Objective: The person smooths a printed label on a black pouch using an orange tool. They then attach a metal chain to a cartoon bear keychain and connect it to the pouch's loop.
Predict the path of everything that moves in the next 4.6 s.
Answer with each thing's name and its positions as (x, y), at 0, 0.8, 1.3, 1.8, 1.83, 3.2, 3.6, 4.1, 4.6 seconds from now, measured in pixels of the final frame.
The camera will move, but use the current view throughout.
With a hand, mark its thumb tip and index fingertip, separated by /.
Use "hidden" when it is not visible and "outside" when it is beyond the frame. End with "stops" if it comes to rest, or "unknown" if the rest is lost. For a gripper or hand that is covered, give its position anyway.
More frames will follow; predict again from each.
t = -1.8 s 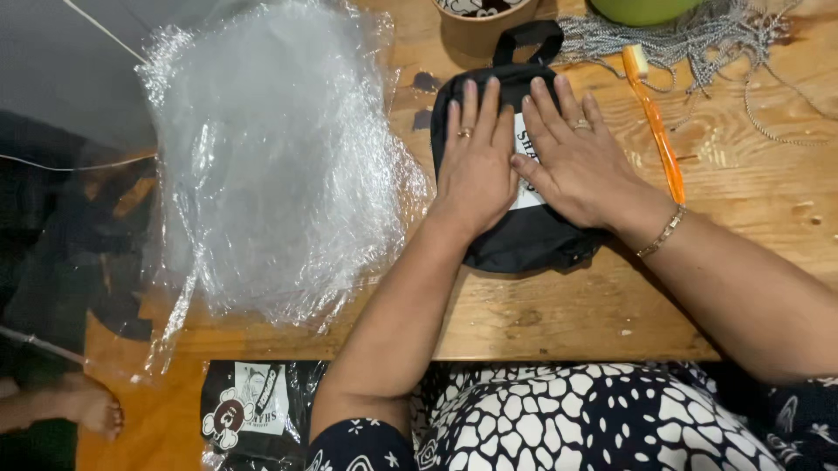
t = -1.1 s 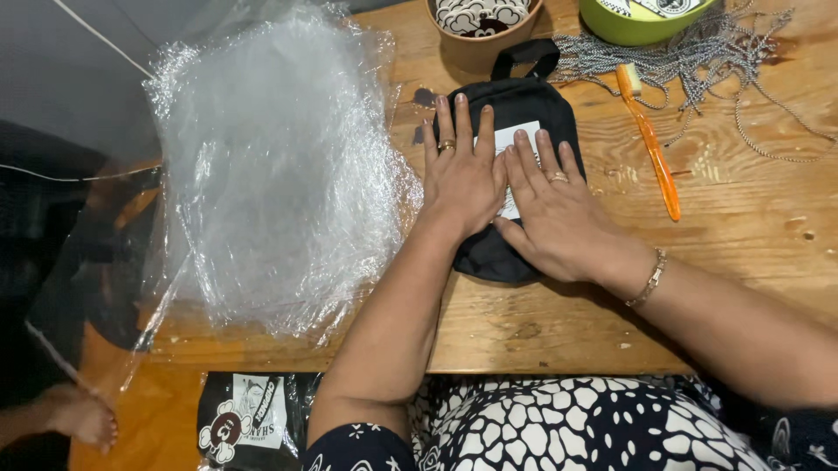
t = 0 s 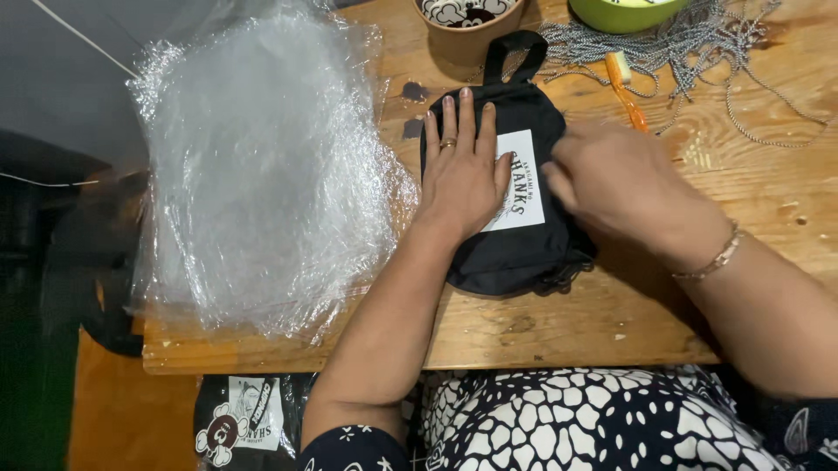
orange toothbrush: (639, 126) (623, 117) (591, 135) (571, 190) (575, 176) (592, 129) (590, 127) (561, 193) (544, 217)
left hand: (509, 155)/(489, 105) (510, 142)/(492, 102) (522, 149)/(499, 103) (515, 146)/(497, 100) (512, 145)/(496, 98) (520, 147)/(502, 103) (518, 148)/(502, 104) stops
right hand: (549, 166)/(577, 180) (624, 127)/(623, 126) (598, 134)/(603, 143) (575, 193)/(579, 195) (578, 170)/(582, 170) (591, 135)/(598, 128) (593, 129)/(598, 123) (541, 199)/(545, 195) (548, 216)/(544, 214)

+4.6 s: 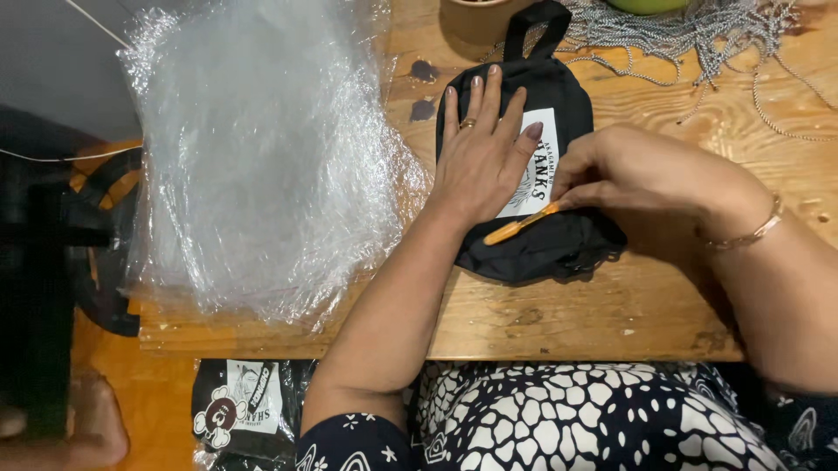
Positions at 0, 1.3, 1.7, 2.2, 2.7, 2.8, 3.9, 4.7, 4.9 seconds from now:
orange toothbrush: (557, 207) (589, 97) (576, 102) (612, 88) (609, 161) (615, 180) (629, 183) (613, 124) (602, 139)
left hand: (537, 133)/(522, 91) (539, 133)/(512, 76) (563, 154)/(508, 77) (561, 157)/(498, 79) (548, 141)/(498, 77) (546, 141)/(502, 80) (533, 126)/(507, 83) (529, 127)/(493, 69) (526, 128)/(488, 63)
right hand: (560, 207)/(557, 204) (592, 96)/(594, 89) (574, 105)/(574, 94) (624, 90)/(627, 83) (626, 155)/(629, 154) (625, 171)/(626, 172) (641, 173)/(641, 177) (611, 116)/(611, 123) (600, 140)/(604, 140)

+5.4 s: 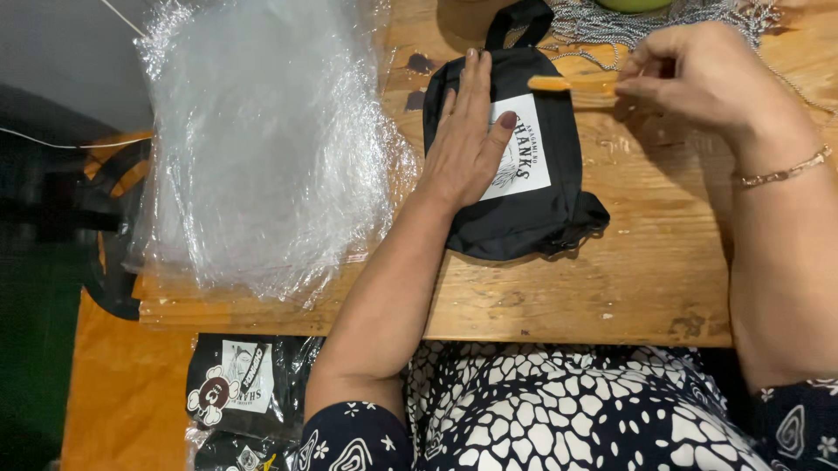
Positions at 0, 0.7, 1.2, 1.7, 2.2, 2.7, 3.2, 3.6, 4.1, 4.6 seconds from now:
black pouch with printed label: (504, 153) (505, 159) (512, 164) (552, 204) (558, 209) (555, 225) (564, 215) (561, 212) (557, 220) (551, 207)
orange toothbrush: (608, 88) (651, 126) (631, 110) stops
left hand: (510, 115)/(485, 55) (525, 131)/(486, 117) (497, 100)/(454, 78) (496, 95)/(476, 103) (510, 112)/(491, 81) (485, 102)/(470, 72) (482, 84)/(447, 81) (498, 104)/(493, 126) (517, 160)/(499, 141) (494, 139)/(487, 126)
right hand: (619, 89)/(626, 85) (644, 122)/(666, 125) (537, 122)/(573, 109) (552, 136)/(540, 114) (531, 140)/(526, 118) (534, 169)/(528, 152) (550, 156)/(541, 132) (550, 150)/(531, 118) (540, 152)/(519, 118) (542, 158)/(537, 147)

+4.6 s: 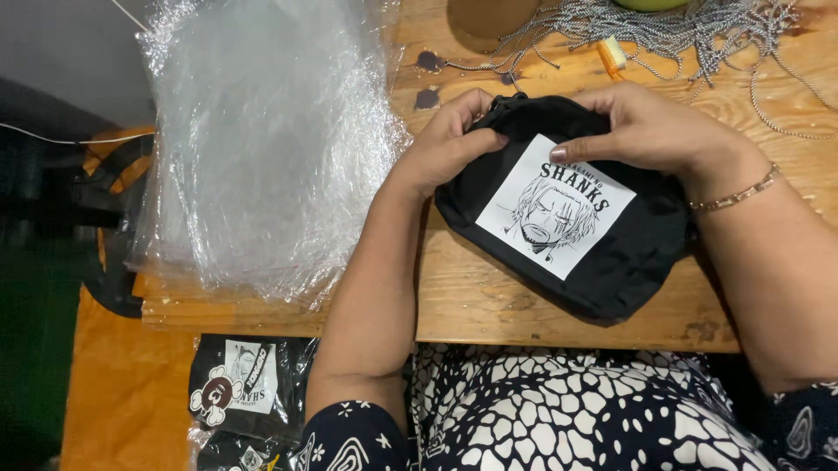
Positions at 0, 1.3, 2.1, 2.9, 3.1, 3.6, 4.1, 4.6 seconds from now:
black pouch with printed label: (563, 208) (537, 189) (543, 192) (537, 193) (538, 191) stops
left hand: (505, 139)/(499, 125) (508, 166)/(511, 128) (530, 156)/(525, 110) (526, 155)/(524, 106) (524, 154)/(524, 108) (518, 149)/(516, 108) stops
right hand: (554, 159)/(548, 147) (513, 168)/(523, 113) (516, 210)/(540, 140) (536, 199)/(577, 133) (515, 220)/(533, 152) (534, 197)/(554, 139) (518, 204)/(532, 156) (508, 230)/(522, 169)

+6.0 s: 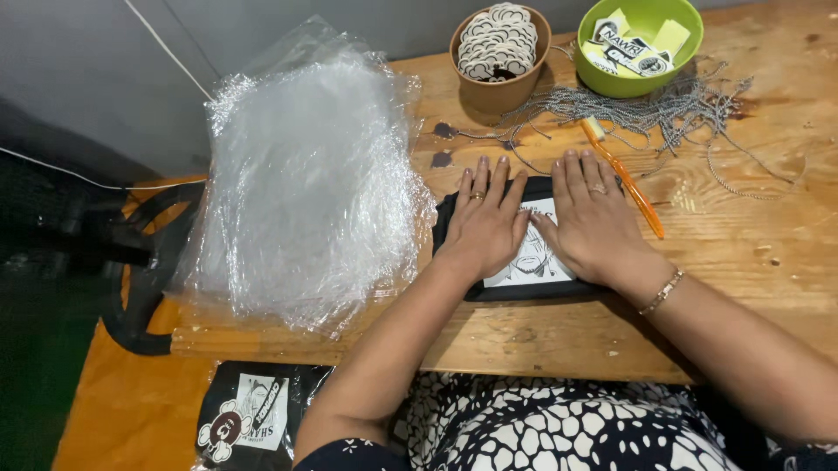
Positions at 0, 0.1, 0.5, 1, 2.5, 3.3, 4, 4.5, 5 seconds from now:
brown and white cartoon keychain: hidden hidden hidden hidden (527, 84) (538, 231) (540, 251) (543, 249) (542, 241)
metal ball chain: (524, 160) (524, 160) (524, 160) (524, 160) (524, 160) (524, 160) (522, 159) (552, 148) (565, 159)
left hand: (528, 211)/(524, 175) (529, 214)/(524, 176) (543, 202)/(530, 168) (512, 138)/(509, 127) (518, 96)/(518, 95) (543, 200)/(537, 193) (544, 225)/(548, 219) (546, 219)/(547, 218) (539, 211)/(546, 209)
right hand: (529, 217)/(558, 167) (530, 221)/(557, 169) (536, 222)/(552, 170) (541, 141)/(538, 120) (568, 60)/(566, 40) (552, 209)/(545, 196) (533, 164)/(534, 157) (548, 132)/(551, 136) (576, 168)/(552, 145)

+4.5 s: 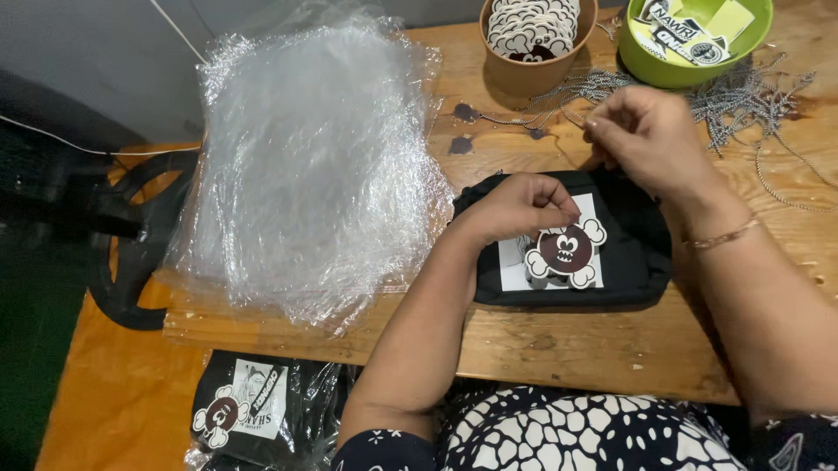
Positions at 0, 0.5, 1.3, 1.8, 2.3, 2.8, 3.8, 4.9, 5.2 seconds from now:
brown and white cartoon keychain: (566, 249) (566, 241) (567, 223) (566, 222) (568, 224) stops
metal ball chain: (589, 141) (611, 159) (576, 175) (570, 192) (570, 194) (572, 200) (583, 205) (584, 199) (585, 197)
left hand: (573, 217)/(573, 217) (566, 209)/(573, 207) (565, 193)/(564, 188) (562, 191)/(565, 186) (562, 194)/(566, 186) (566, 200)/(568, 189) (578, 201)/(586, 194) (572, 194)/(582, 186) (573, 195)/(584, 186)
right hand: (585, 123)/(588, 128) (621, 169)/(595, 140) (584, 165)/(567, 161) (576, 196)/(572, 180) (574, 200)/(577, 196) (587, 207)/(586, 205) (590, 205)/(602, 209) (591, 201)/(599, 210) (593, 197)/(601, 206)

